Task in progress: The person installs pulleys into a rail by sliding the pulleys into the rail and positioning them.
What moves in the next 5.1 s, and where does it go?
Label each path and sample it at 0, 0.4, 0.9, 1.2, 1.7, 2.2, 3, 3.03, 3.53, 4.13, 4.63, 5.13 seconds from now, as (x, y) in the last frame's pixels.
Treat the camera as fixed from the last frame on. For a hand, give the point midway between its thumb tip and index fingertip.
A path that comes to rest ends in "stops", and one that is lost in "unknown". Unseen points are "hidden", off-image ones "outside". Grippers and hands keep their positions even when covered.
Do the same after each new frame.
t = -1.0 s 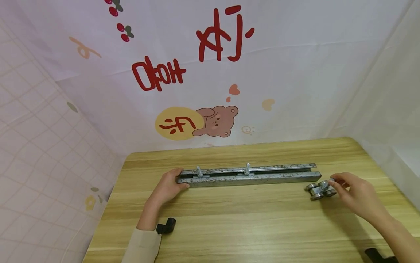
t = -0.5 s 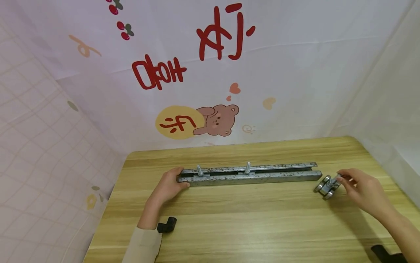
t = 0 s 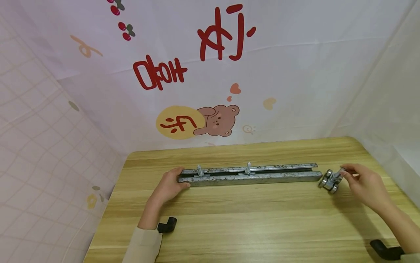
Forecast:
four-wheeled metal pulley with bolt: (331, 180) (333, 176) (330, 171) (330, 170) (327, 170) (323, 171) (317, 170) (317, 170) (311, 170) (306, 169) (301, 170) hidden
right hand: (345, 171) (345, 165) (341, 160) (339, 159) (337, 159) (333, 160) (326, 161) (325, 161) (318, 161) (312, 162) (308, 163) unknown

